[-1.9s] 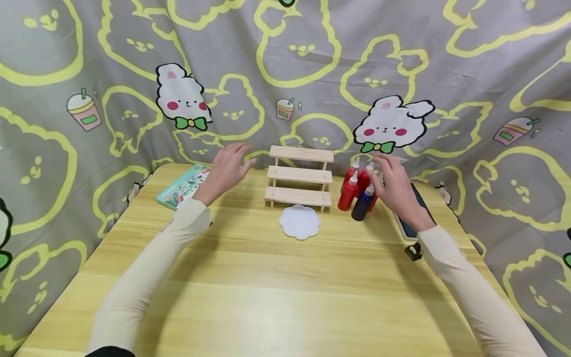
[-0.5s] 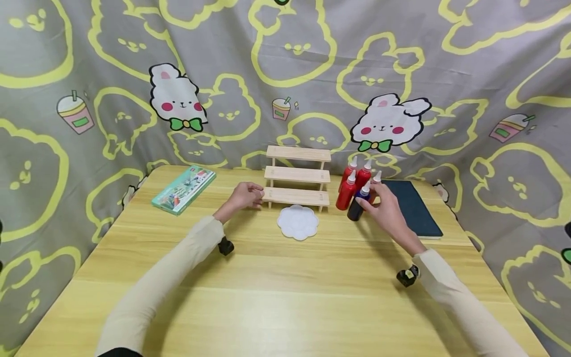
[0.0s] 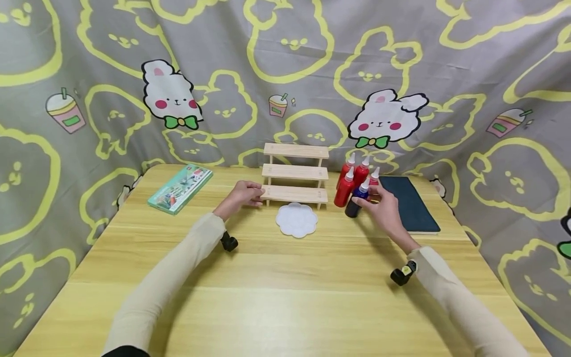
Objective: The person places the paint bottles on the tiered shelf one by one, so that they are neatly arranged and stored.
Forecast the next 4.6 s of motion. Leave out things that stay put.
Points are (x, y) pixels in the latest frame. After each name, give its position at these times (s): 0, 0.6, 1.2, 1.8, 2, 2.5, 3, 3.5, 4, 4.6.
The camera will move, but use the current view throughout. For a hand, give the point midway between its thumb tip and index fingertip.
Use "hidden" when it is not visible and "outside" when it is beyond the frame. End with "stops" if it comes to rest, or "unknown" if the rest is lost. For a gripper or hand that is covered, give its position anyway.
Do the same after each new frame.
blue paint bottle: (356, 201) (372, 170) (325, 146) (297, 136) (290, 135) (285, 136) stops
right hand: (361, 194) (381, 161) (332, 133) (298, 121) (291, 121) (284, 124) (286, 126) (286, 125) (286, 126) (303, 139)

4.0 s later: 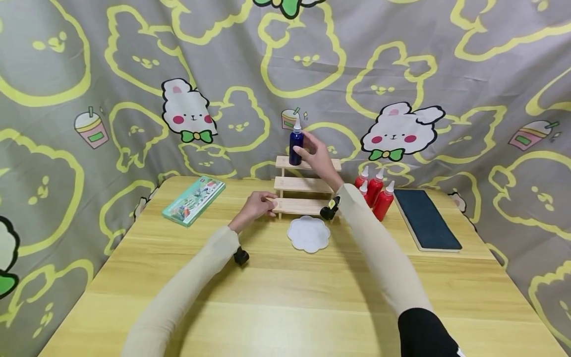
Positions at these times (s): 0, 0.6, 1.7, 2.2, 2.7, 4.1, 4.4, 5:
red paint bottle: (362, 195) (362, 195) (362, 195) (362, 195) (353, 204) (343, 192) (339, 191) (331, 177)
right hand: (298, 138) (315, 151) (361, 178) (362, 186) (361, 196) (352, 182) (350, 182) (343, 167)

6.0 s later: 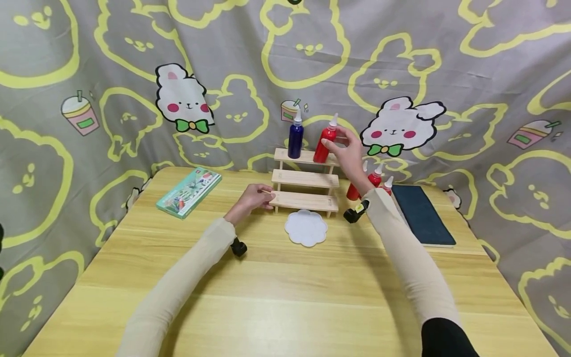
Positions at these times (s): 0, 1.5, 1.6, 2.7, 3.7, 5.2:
right hand: (329, 131) (324, 132) (325, 132) (356, 156) (387, 184) (385, 196)

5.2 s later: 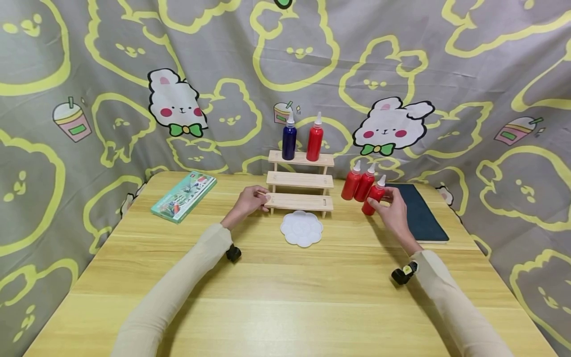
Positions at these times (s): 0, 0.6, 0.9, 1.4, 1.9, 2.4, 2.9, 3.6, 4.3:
red paint bottle: (373, 199) (372, 200) (371, 199) (366, 191) (349, 181) (329, 175) (316, 169) (292, 163) (289, 164)
right hand: (378, 194) (378, 193) (376, 192) (372, 185) (354, 175) (330, 168) (316, 162) (294, 154) (290, 159)

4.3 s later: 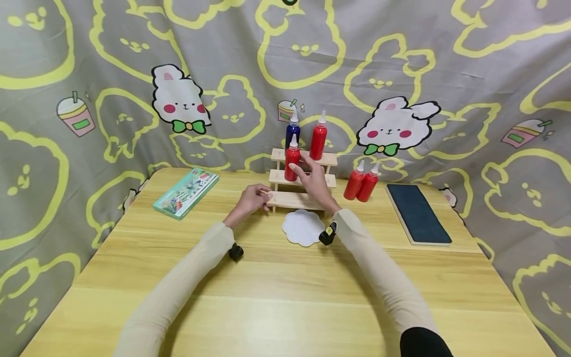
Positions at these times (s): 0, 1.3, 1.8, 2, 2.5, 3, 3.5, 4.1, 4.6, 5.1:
right hand: (293, 157) (343, 177) (376, 166) (385, 165) (390, 165) (382, 171) (377, 173) (373, 179) (373, 180) (379, 171)

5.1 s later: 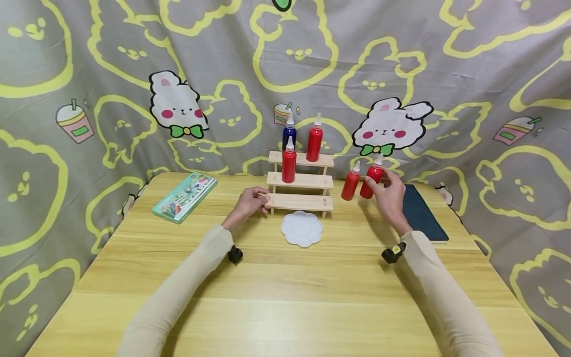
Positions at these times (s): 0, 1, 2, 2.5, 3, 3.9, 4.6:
red paint bottle: (371, 180) (337, 176) (317, 169) stops
right hand: (374, 171) (337, 167) (318, 163) (317, 162) (320, 159) (367, 167) (360, 176)

